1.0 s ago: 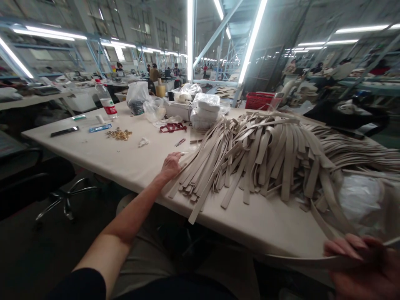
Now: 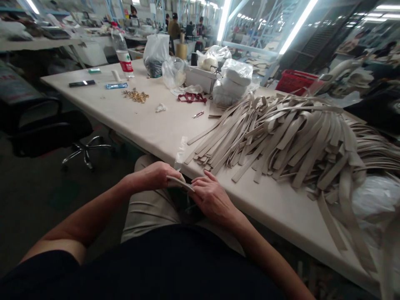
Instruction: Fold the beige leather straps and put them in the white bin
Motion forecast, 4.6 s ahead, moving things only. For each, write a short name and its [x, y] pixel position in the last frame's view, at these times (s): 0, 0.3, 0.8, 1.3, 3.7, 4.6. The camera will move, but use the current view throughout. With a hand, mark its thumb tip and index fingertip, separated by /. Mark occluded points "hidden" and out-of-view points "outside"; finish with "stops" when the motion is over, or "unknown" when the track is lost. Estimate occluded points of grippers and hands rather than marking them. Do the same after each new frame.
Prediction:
beige leather strap: [186, 190] [182, 195] [170, 188] [176, 191] [233, 201] [239, 200]
clear plastic sleeve: [181, 156] [155, 171] [145, 175] [143, 175] [216, 180] [220, 170]
left hand: [180, 186]/[179, 186] [139, 159]/[139, 153] [167, 192]/[164, 200] [183, 198]/[184, 195] [239, 215]/[225, 210] [226, 165]/[223, 171]
right hand: [188, 193]/[187, 198] [179, 181]/[172, 190] [171, 168]/[162, 174] [168, 176]/[159, 178] [243, 186]/[220, 181] [243, 212]/[240, 226]

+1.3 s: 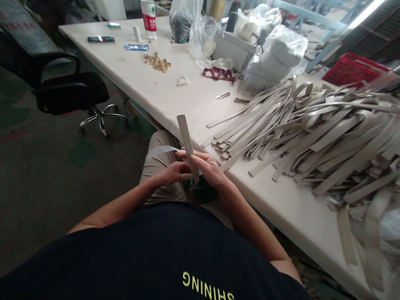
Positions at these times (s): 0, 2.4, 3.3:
beige leather strap: [194, 172] [251, 194] [256, 195]
clear plastic sleeve: [161, 150] [238, 170] [241, 161]
left hand: [197, 181]/[197, 178] [252, 209]/[236, 201] [250, 156]/[245, 162]
right hand: [189, 156]/[177, 157] [272, 183]/[241, 173] [258, 207]/[249, 219]

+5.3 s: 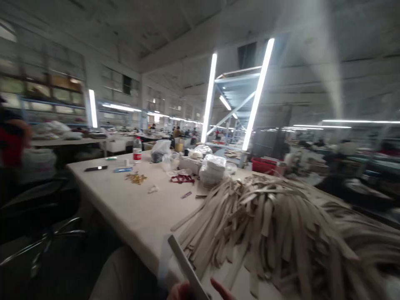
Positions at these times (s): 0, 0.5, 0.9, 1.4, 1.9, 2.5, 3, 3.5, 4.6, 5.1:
beige leather strap: hidden hidden hidden [190, 241] outside outside [189, 246] outside outside outside
clear plastic sleeve: hidden hidden hidden [150, 152] [193, 245] [192, 263] [178, 200] [185, 244] [195, 272] [198, 273]

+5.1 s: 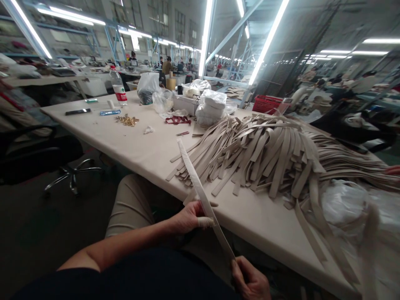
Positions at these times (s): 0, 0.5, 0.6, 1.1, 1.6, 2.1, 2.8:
beige leather strap: [212, 218] [208, 226] [211, 223] [202, 226] [197, 220] [216, 195] [212, 193]
clear plastic sleeve: [198, 185] [191, 193] [193, 185] [191, 193] [186, 195] [210, 169] [205, 171]
left hand: [216, 225]/[217, 209] [223, 268]/[227, 244] [223, 273]/[228, 248] [209, 231]/[206, 233] [180, 166]/[182, 167] [216, 175]/[217, 173] [214, 176]/[211, 175]
right hand: [228, 259]/[230, 275] [224, 270]/[226, 286] [222, 261]/[222, 274] [218, 257]/[211, 265] [216, 266]/[213, 274] [216, 205]/[209, 210] [212, 205]/[206, 210]

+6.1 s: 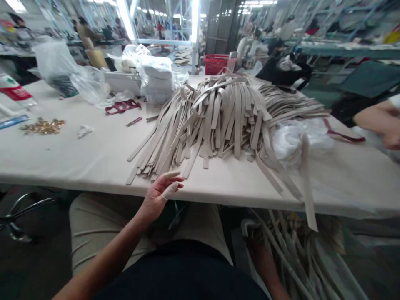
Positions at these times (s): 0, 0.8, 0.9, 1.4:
beige leather strap: [147, 137] [148, 135] [148, 137] [189, 157]
left hand: [179, 184]/[179, 175] [135, 152]/[140, 150] [131, 151]/[136, 148] [173, 202]/[179, 200]
right hand: [247, 238]/[244, 242] [197, 178]/[193, 177] [197, 179]/[192, 179] [189, 182]/[178, 185]

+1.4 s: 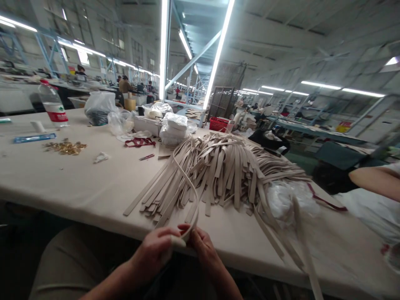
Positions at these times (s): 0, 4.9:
beige leather strap: [196, 200] [249, 230]
left hand: [176, 248]/[180, 247] [186, 269]/[195, 264]
right hand: [194, 227]/[180, 228] [244, 228]/[247, 231]

